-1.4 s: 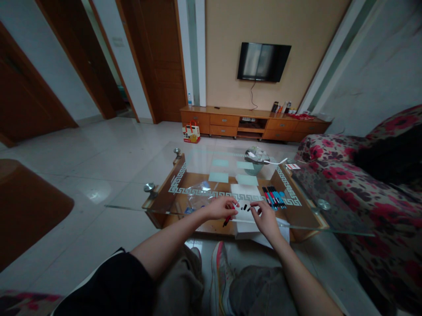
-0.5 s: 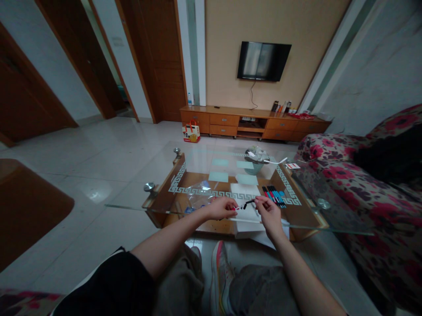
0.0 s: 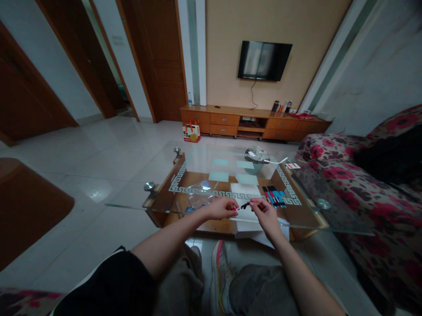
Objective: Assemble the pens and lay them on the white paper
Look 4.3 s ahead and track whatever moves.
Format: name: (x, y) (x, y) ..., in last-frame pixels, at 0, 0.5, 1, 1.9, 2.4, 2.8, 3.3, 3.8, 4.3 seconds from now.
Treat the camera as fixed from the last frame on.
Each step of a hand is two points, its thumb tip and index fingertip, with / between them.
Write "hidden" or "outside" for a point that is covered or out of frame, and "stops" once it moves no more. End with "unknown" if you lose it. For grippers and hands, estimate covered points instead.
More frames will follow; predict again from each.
black pen grip section: (247, 204) (241, 208) (240, 209) (241, 211) (241, 211) (240, 211) (240, 211) (240, 212) hidden
right hand: (251, 203)/(251, 201) (247, 207)/(247, 206) (245, 210)/(244, 209) (245, 210)/(244, 216) (245, 212)/(244, 212) (245, 213)/(244, 212) (245, 212)/(243, 214) (245, 212)/(243, 215) (248, 210)/(245, 210)

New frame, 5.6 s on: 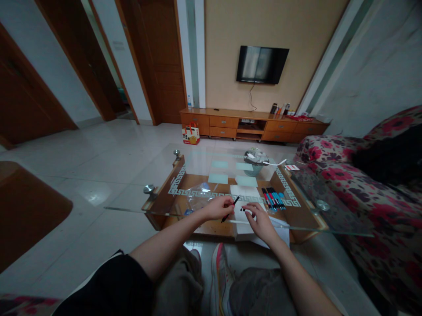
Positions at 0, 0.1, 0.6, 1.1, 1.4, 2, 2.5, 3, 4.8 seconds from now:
left hand: (235, 209)/(234, 209) (235, 209)/(234, 209) (235, 209)/(234, 209) (236, 211)/(234, 211) (235, 211)/(233, 211) (236, 211)/(233, 211) (235, 210)/(232, 211) (235, 210)/(233, 211) (237, 212)/(243, 208)
right hand: (248, 212)/(242, 208) (247, 212)/(242, 208) (250, 210)/(248, 207) (248, 208)/(251, 207) (249, 207)/(250, 204) (253, 203)/(252, 200) (254, 203)/(252, 200) (253, 204)/(250, 201) (245, 210)/(245, 202)

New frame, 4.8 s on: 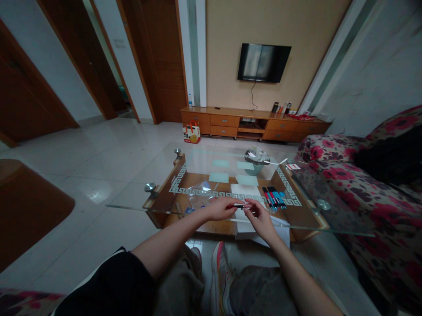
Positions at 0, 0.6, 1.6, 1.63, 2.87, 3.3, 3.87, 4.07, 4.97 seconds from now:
left hand: (238, 211)/(244, 207) (238, 204)/(243, 201) (235, 208)/(236, 211) (234, 208)/(236, 211) (236, 206)/(238, 208) (235, 208)/(235, 211) (239, 211)/(237, 214) (239, 212)/(237, 215) (239, 215)/(237, 217)
right hand: (246, 209)/(246, 201) (247, 207)/(247, 201) (247, 209)/(246, 204) (247, 209)/(245, 204) (245, 215)/(240, 208) (248, 207)/(246, 205) (246, 208)/(244, 207) (245, 209)/(243, 208) (243, 213)/(240, 212)

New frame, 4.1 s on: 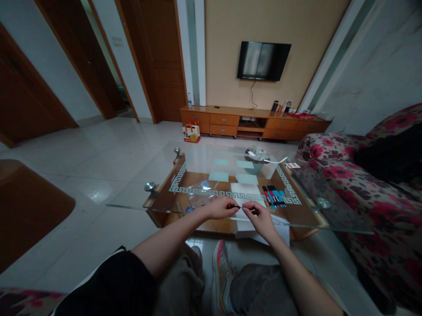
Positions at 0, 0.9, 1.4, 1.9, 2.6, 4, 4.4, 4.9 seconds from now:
red and black pen: (233, 206) (233, 209) (234, 211) (234, 210) (237, 211) (244, 202) (238, 199) (237, 202)
left hand: (239, 210)/(237, 213) (239, 214)/(237, 216) (240, 216)/(238, 218) (239, 216)/(236, 218) (237, 212)/(235, 217) (235, 207)/(235, 208) (232, 200)/(230, 199) (229, 201)/(228, 201)
right hand: (245, 208)/(243, 207) (243, 211)/(240, 210) (243, 210)/(243, 219) (244, 211)/(243, 217) (246, 209)/(245, 213) (259, 200)/(255, 199) (252, 204)/(249, 202) (246, 208)/(245, 206)

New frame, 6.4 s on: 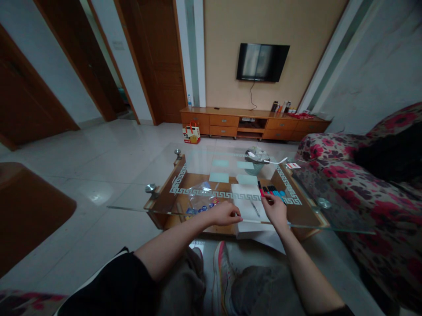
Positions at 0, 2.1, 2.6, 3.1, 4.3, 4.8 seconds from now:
bunch of blue and red pens: (275, 193) (276, 197) hidden hidden (201, 185) (200, 182)
left hand: (242, 221)/(240, 220) (237, 219)/(234, 221) (238, 215)/(237, 214) (232, 203)/(233, 205) (207, 171)/(208, 176) (208, 174)/(207, 175)
right hand: (262, 197)/(262, 197) (266, 201)/(280, 196) unknown

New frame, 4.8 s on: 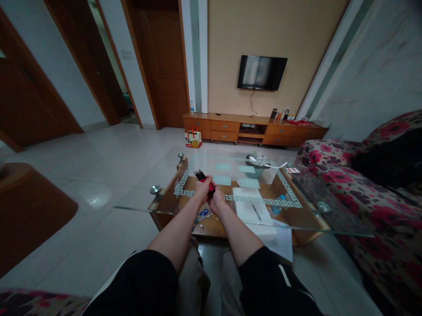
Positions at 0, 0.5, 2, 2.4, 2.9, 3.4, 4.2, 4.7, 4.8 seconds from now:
bunch of blue and red pens: (205, 183) (173, 184) (166, 190) stops
black pen: hidden (217, 183) (227, 189) (228, 190) (229, 192) (229, 191) (225, 195) stops
left hand: (213, 175)/(211, 177) (179, 185)/(175, 182) (178, 185)/(179, 183) (177, 185)/(177, 182) (181, 184)/(181, 182) (203, 190)/(205, 189) (217, 197)/(219, 193) stops
right hand: (215, 182)/(209, 183) (215, 186)/(214, 182) (226, 196)/(226, 190) (228, 196)/(228, 190) (228, 196)/(228, 191) (230, 193)/(229, 190) (231, 190)/(230, 196) (232, 189)/(232, 199) (233, 189)/(234, 199)

